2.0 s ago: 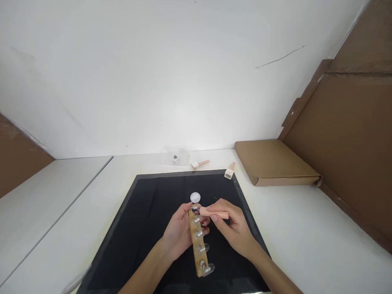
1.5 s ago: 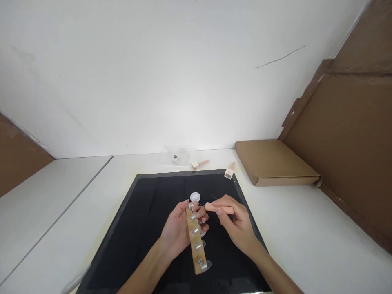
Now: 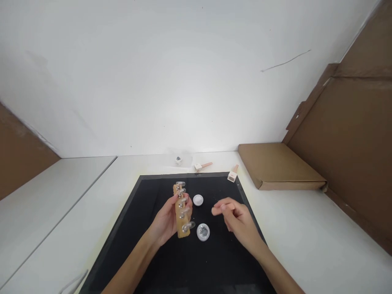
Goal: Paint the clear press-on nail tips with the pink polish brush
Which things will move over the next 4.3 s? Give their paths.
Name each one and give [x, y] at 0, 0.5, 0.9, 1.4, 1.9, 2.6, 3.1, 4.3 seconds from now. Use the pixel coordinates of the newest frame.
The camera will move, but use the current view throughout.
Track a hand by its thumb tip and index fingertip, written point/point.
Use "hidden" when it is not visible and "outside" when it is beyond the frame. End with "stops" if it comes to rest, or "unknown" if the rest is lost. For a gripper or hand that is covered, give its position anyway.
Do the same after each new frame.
wooden stand with clear nail tips: [181, 212] [184, 219] [185, 218] [189, 219] [188, 226] [189, 231] stops
pink polish brush: [221, 209] [210, 224] [208, 223] [210, 223] [221, 209] [216, 214] [216, 213] [214, 216]
left hand: [181, 193]/[186, 199] [189, 200]/[190, 212] [189, 200]/[190, 209] [190, 201]/[194, 209] [193, 205]/[197, 215] [198, 210]/[196, 220] [199, 211]/[197, 223] [198, 211]/[196, 219]
right hand: [220, 202]/[214, 210] [204, 223]/[204, 234] [204, 223]/[203, 234] [205, 222]/[206, 233] [223, 205]/[213, 209] [216, 209]/[209, 213] [216, 211]/[209, 214] [213, 214]/[206, 217]

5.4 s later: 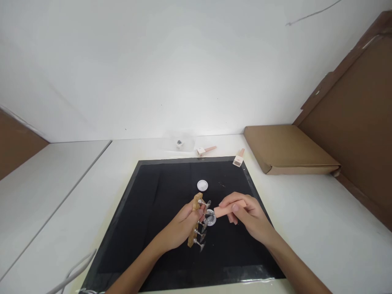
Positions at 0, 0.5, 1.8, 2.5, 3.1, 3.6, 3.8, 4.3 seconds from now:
wooden stand with clear nail tips: [195, 220] [194, 222] [189, 225] [191, 226] stops
pink polish brush: [228, 209] [231, 204] [225, 221] [222, 224] [223, 223] stops
left hand: [208, 205]/[205, 217] [204, 205]/[200, 214] [196, 205]/[196, 211] [198, 206]/[197, 213] [198, 207]/[196, 213] [198, 207]/[197, 214] [199, 208]/[198, 215] [201, 209]/[200, 216]
right hand: [229, 203]/[218, 210] [232, 199]/[221, 205] [225, 226]/[211, 218] [224, 234]/[207, 221] [226, 230]/[209, 220] [226, 224]/[212, 218] [221, 223]/[208, 219] [222, 222]/[210, 219]

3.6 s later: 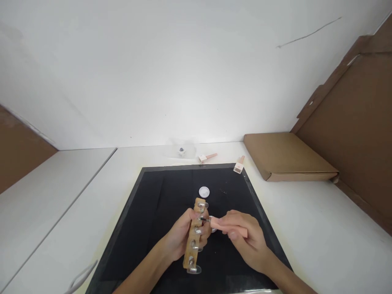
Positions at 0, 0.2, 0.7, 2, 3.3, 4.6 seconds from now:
pink polish brush: [227, 227] [224, 227] [224, 227] [231, 223] [221, 226] [229, 217]
right hand: [228, 230]/[215, 224] [223, 230]/[211, 226] [225, 228]/[214, 226] [232, 215]/[223, 223] [222, 235]/[207, 223] [228, 218]/[220, 216]

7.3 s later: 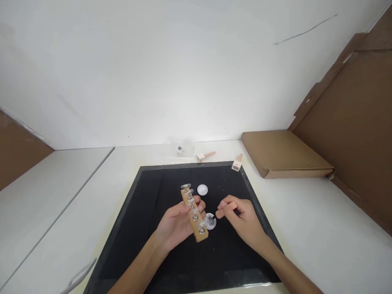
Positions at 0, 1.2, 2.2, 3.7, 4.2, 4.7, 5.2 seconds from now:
wooden stand with clear nail tips: [194, 214] [197, 213] [197, 214] [197, 213] [197, 213] [199, 219] [204, 226]
pink polish brush: [225, 210] [220, 213] [221, 211] [221, 214] [221, 214] [234, 198] [233, 213]
left hand: [192, 207]/[197, 202] [197, 204]/[199, 202] [196, 204]/[199, 203] [196, 204]/[199, 202] [195, 203]/[199, 202] [200, 209]/[202, 211] [208, 220]/[209, 214]
right hand: [221, 201]/[221, 218] [216, 211]/[221, 224] [215, 206]/[218, 220] [217, 212]/[223, 223] [217, 211]/[222, 222] [239, 192]/[227, 198] [239, 210]/[224, 213]

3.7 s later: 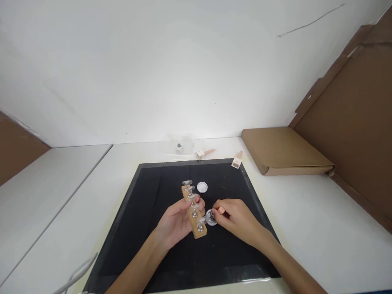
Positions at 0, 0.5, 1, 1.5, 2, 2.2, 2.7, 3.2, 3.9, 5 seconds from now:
wooden stand with clear nail tips: [194, 212] [194, 212] [196, 217] [201, 224] [203, 226] [203, 227] [202, 226] stops
pink polish brush: [219, 212] [219, 212] [232, 196] [230, 212] [228, 214] [227, 214] [228, 212] [232, 214] [230, 210] [233, 207]
left hand: [193, 202]/[197, 200] [192, 201]/[196, 201] [197, 207]/[199, 210] [205, 218]/[207, 212] [209, 223]/[205, 217] [209, 222]/[205, 217] [208, 224]/[205, 218] [208, 221]/[202, 219] [213, 225]/[204, 222] [213, 225]/[205, 222]
right hand: [215, 210]/[220, 221] [215, 209]/[220, 220] [237, 190]/[225, 196] [237, 209]/[222, 211] [234, 211]/[220, 214] [233, 211]/[219, 214] [232, 209]/[221, 212] [235, 210]/[223, 215] [228, 203]/[223, 213] [230, 198]/[225, 210]

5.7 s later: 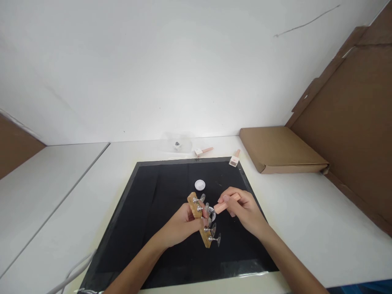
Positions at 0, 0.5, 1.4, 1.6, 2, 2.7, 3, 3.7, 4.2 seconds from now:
left hand: [214, 222]/[205, 219] [214, 221]/[206, 219] [215, 225]/[207, 222] [214, 223]/[205, 220] [207, 212]/[202, 210] [204, 214]/[200, 210] [203, 214]/[200, 213] [205, 219]/[202, 213] [201, 218]/[198, 214]
right hand: [222, 195]/[220, 206] [223, 199]/[221, 212] [223, 194]/[220, 204] [225, 191]/[222, 201] [226, 202]/[217, 208] [224, 196]/[217, 203] [227, 192]/[219, 199] [225, 196]/[218, 203] [233, 198]/[222, 200]

